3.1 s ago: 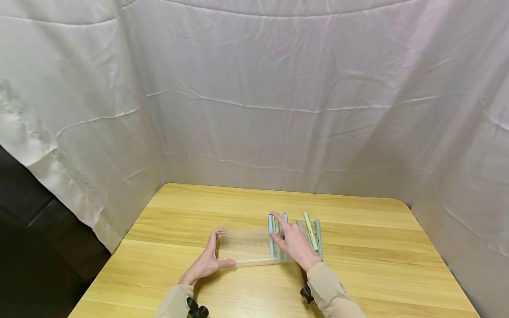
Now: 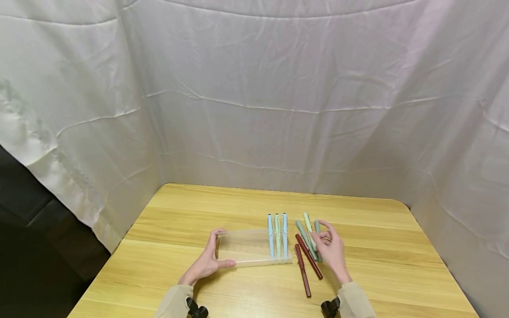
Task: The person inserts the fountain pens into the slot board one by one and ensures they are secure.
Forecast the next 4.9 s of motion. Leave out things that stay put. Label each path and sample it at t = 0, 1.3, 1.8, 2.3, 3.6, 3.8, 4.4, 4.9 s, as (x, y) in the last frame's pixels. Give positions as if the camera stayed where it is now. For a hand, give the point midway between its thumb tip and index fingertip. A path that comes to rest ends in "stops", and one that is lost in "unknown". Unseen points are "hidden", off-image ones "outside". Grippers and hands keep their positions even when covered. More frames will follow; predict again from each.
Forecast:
grey-green fountain pen: (318, 230) (319, 241) (321, 249) (320, 249) (322, 253) stops
right hand: (316, 227) (320, 232) (322, 238) (322, 232) (322, 237) stops

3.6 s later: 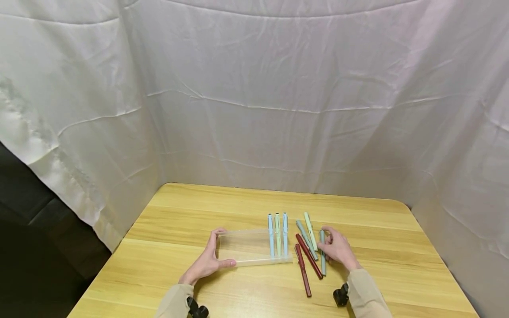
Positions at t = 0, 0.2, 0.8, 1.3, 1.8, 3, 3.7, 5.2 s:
grey-green fountain pen: (323, 253) (323, 252) (323, 254) (323, 254) (323, 252) (314, 240) (294, 233) (267, 236)
right hand: (322, 237) (322, 237) (322, 237) (322, 237) (323, 235) (315, 224) (296, 220) (269, 227)

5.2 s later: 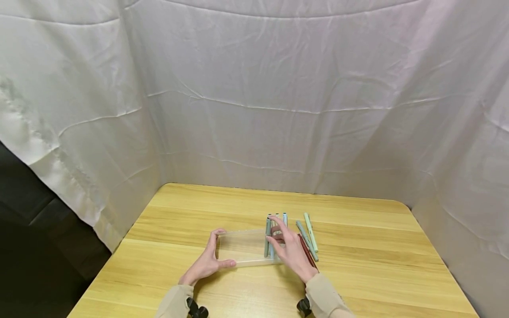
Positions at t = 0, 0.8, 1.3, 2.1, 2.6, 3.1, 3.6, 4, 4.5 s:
pale green fountain pen: (311, 231) (311, 231) (311, 231) (311, 231) (311, 231) (311, 231) (311, 231) (310, 232) (314, 246)
right hand: (269, 228) (266, 228) (264, 226) (265, 226) (268, 225) (319, 224) (319, 228) (318, 230) (321, 242)

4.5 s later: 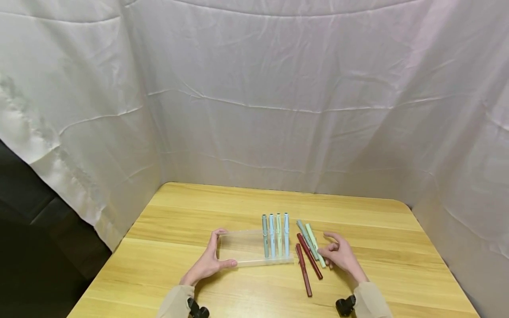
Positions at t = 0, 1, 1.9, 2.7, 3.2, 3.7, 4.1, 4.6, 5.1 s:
pale green fountain pen: (316, 246) (318, 250) (322, 251) (324, 246) (324, 246) (325, 241) (324, 237) (321, 234) (318, 231)
right hand: (322, 241) (317, 237) (320, 245) (322, 244) (320, 235) (322, 230) (322, 225) (320, 223) (316, 223)

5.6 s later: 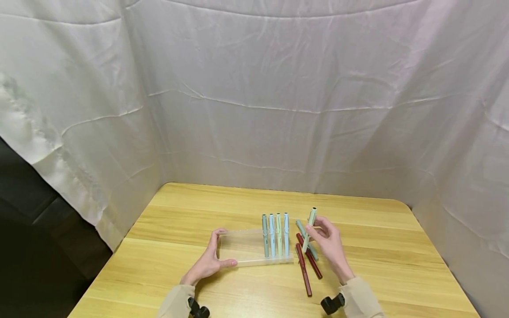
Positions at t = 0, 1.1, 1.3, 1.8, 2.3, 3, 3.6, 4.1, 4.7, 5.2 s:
pale green fountain pen: (309, 230) (283, 233) (279, 234) (272, 235) (269, 237) (265, 239) (262, 240) (260, 241) (258, 238) (258, 237)
right hand: (308, 223) (285, 226) (281, 226) (275, 226) (272, 227) (266, 230) (261, 230) (260, 232) (258, 228) (258, 225)

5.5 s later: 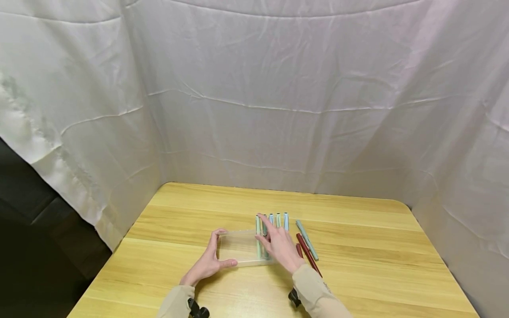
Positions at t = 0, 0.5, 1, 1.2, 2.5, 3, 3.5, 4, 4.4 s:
grey-green fountain pen: (307, 240) (307, 240) (307, 240) (307, 240) (307, 240) (307, 240) (307, 240) (309, 242) (315, 249)
right hand: (258, 225) (258, 225) (259, 224) (261, 225) (311, 226) (311, 230) (310, 233) (312, 238) (317, 238)

